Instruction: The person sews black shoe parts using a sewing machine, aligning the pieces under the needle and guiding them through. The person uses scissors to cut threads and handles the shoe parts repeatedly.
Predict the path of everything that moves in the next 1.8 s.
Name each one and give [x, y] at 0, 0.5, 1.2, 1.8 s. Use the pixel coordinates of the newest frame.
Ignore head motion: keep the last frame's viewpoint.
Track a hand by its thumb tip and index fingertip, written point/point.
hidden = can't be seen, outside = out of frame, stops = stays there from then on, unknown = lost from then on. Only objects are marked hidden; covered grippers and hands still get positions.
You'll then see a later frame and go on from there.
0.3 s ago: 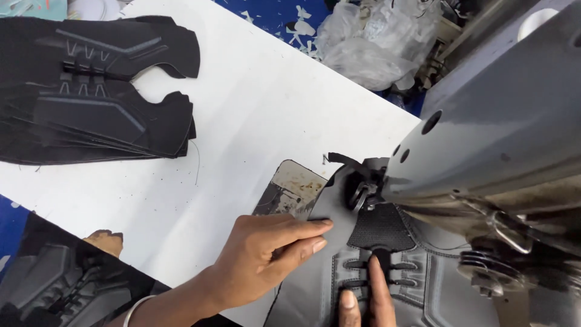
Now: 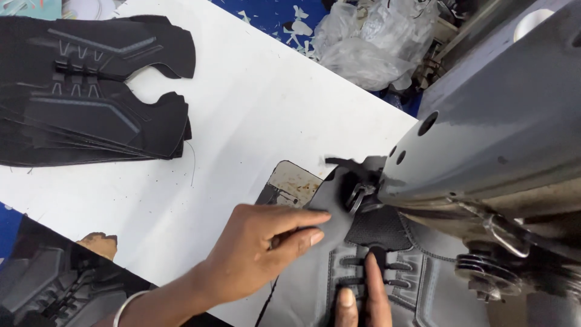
black shoe upper: [372, 259] [381, 238] [368, 208] [374, 185]
left hand: [318, 238]/[326, 218] [331, 215]/[336, 195] [334, 204]/[331, 184] [340, 196]/[341, 166]
right hand: [346, 288]/[373, 260] [367, 264]/[386, 237] [384, 260]/[407, 218] [412, 224]/[417, 210]

